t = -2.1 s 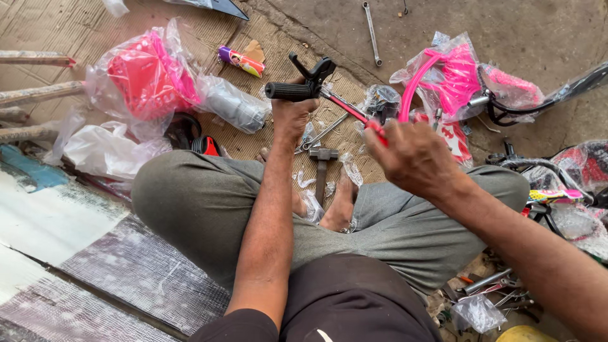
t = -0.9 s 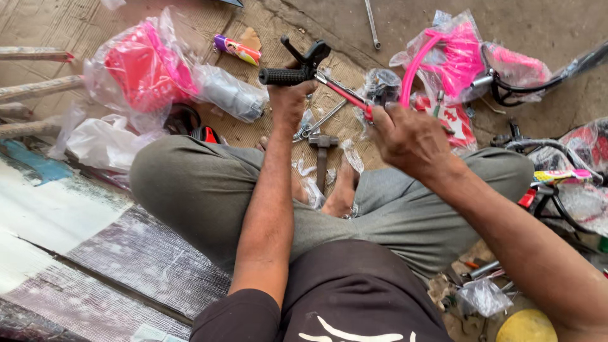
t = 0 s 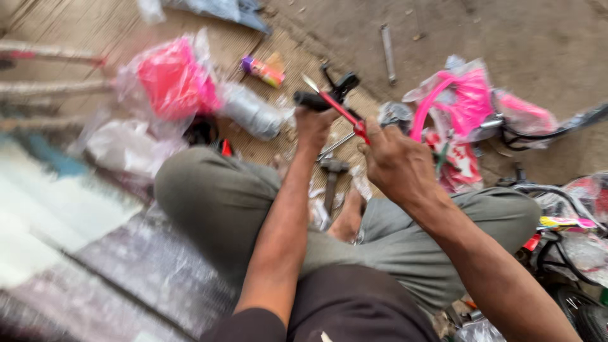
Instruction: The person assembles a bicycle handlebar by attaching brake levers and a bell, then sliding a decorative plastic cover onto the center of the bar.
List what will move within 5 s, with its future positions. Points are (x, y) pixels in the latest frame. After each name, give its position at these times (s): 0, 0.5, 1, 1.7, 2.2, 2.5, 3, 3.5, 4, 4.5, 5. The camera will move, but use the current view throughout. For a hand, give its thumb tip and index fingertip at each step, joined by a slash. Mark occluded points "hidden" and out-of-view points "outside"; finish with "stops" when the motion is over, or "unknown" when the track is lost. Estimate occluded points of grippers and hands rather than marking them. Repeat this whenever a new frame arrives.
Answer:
black bicycle handlebar with brake levers: (344, 106) (337, 98) (330, 102) (356, 111) (353, 109) (353, 105) (349, 103) (353, 110) (352, 108) (351, 116) (346, 120)
red screwdriver: (350, 118) (308, 87) (316, 82) (399, 108) (387, 142) (388, 138) (382, 130) (389, 139) (381, 136) (382, 143) (362, 157)
left hand: (340, 102)/(332, 97) (341, 101)/(337, 100) (347, 104)/(340, 100) (349, 102)/(342, 93) (348, 107)/(341, 99) (348, 100)/(342, 86) (349, 100)/(341, 85) (350, 102)/(345, 97) (333, 94)/(330, 85) (325, 91)/(320, 87) (316, 102)/(315, 99)
right hand: (367, 140)/(374, 117) (340, 129)/(339, 91) (342, 110)/(344, 90) (420, 147)/(430, 113) (404, 172)/(406, 149) (402, 168)/(408, 144) (402, 153)/(402, 137) (399, 154)/(403, 141) (398, 154)/(400, 142) (397, 160)/(404, 141) (367, 177)/(369, 156)

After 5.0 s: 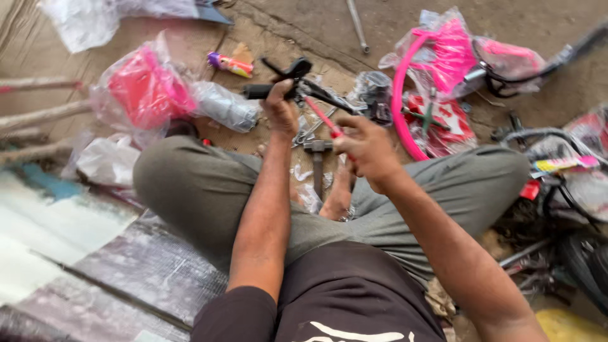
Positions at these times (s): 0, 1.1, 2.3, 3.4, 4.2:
black bicycle handlebar with brake levers: (315, 92) (305, 90) (312, 124) (304, 131) (300, 133)
red screwdriver: (329, 123) (384, 111) (401, 153) (390, 149) (389, 150)
left hand: (282, 81)/(281, 78) (273, 99)/(272, 97) (367, 134)/(361, 112) (360, 139)/(358, 118) (357, 134)/(357, 119)
right hand: (337, 143)/(336, 121) (363, 137)/(380, 112) (401, 175)/(412, 160) (397, 168)/(399, 157) (396, 168)/(397, 160)

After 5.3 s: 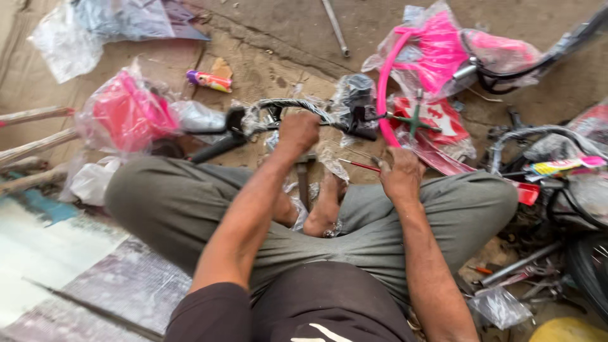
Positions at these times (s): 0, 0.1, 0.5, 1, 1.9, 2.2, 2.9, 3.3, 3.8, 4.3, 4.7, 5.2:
black bicycle handlebar with brake levers: (293, 119) (299, 113) (326, 139) (297, 142) (329, 150) (304, 139) (314, 154) stops
colorful printed plastic cover: (209, 81) (209, 81) (209, 81) (209, 81) (200, 84) (60, 89) (282, 197) (285, 196) (297, 204) (316, 217) (329, 226) (398, 281)
left hand: (317, 126)/(316, 126) (326, 120)/(320, 117) (355, 153)/(361, 138) (200, 207)/(188, 156) (202, 88)/(199, 80) (68, 93)/(65, 98) (290, 197)/(295, 159) (302, 192)/(291, 163) (296, 192)/(306, 174) (322, 210)/(323, 187) (326, 209)/(336, 180) (331, 196)/(333, 173)
right hand: (383, 163)/(390, 149) (402, 154)/(411, 139) (517, 192)/(516, 168) (426, 150)/(430, 144) (434, 140)/(440, 136) (420, 138)/(428, 134) (302, 207)/(316, 173) (316, 193)/(315, 179) (327, 181)/(325, 185) (334, 196)/(338, 196) (348, 200)/(356, 202) (411, 251)/(417, 234)

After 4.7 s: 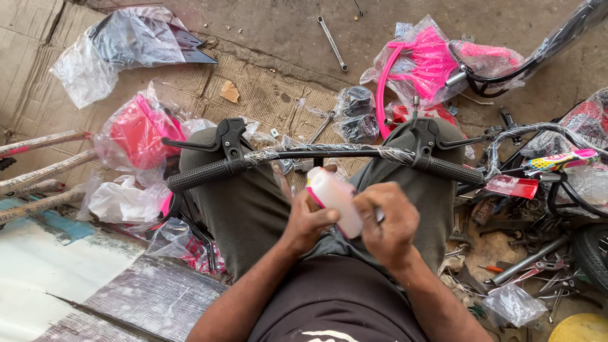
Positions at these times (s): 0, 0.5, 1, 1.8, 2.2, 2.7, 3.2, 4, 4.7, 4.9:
colorful printed plastic cover: (340, 203) (401, 256) (397, 241) (397, 241) (397, 241) (397, 241) (397, 241) (397, 241) (354, 174) (332, 165)
white foam tube: (333, 198) (323, 193) (358, 205) (346, 210) (318, 230) (332, 191) (316, 154) (321, 145) (310, 151) (310, 151)
left hand: (334, 211)/(343, 187) (338, 199)/(340, 181) (355, 235)/(355, 197) (344, 228)/(342, 193) (338, 256)/(336, 215) (340, 202)/(334, 173) (325, 162)/(319, 149) (300, 155)/(301, 142) (338, 198)/(336, 190) (322, 188)/(321, 181)
right hand: (354, 199)/(362, 200) (415, 250)/(420, 234) (364, 222)/(371, 186) (338, 228)/(359, 209) (332, 242)/(344, 226) (340, 189)/(325, 161) (318, 149)/(315, 128) (395, 244)/(388, 205) (374, 175)/(364, 138) (347, 145)/(336, 117)

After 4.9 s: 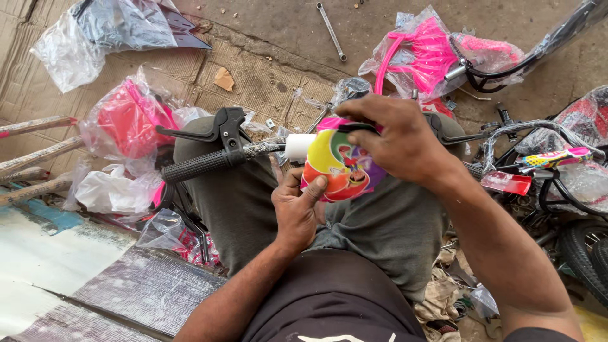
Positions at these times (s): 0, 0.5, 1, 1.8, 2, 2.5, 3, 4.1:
colorful printed plastic cover: (344, 161) (304, 131) (310, 138) (296, 136) (302, 138) stops
left hand: (321, 182)/(319, 175) (313, 139)/(303, 112) (326, 112)/(326, 95) (312, 154)/(312, 140) (318, 158)/(328, 141) (325, 155)/(322, 131) (296, 150)/(317, 127) (303, 162)/(326, 158)
right hand: (349, 138)/(339, 109) (363, 165)/(370, 134) (325, 206)/(330, 188) (322, 165)/(319, 144) (334, 156)/(335, 141) (339, 134)/(332, 124) (334, 159)/(331, 143) (333, 157)/(336, 153)

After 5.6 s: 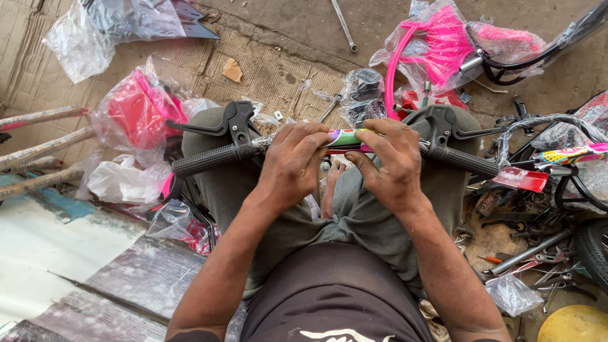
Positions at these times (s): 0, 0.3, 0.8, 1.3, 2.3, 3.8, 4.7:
black bicycle handlebar with brake levers: (340, 142) (340, 142) (340, 142) (340, 142) (340, 142) (320, 88) (350, 97)
colorful printed plastic cover: (344, 140) (343, 139) (342, 139) (345, 141) (345, 146) (335, 87) (353, 90)
left hand: (325, 149)/(328, 136) (327, 146)/(321, 134) (338, 143)/(328, 132) (338, 137)/(339, 127) (338, 164)/(334, 141) (318, 162)/(311, 158) (165, 219)/(163, 197)
right hand: (348, 156)/(359, 135) (347, 155)/(352, 148) (347, 162)/(349, 160) (347, 167)/(341, 159) (353, 163)/(346, 159) (343, 116)/(359, 82) (355, 108)/(359, 92)

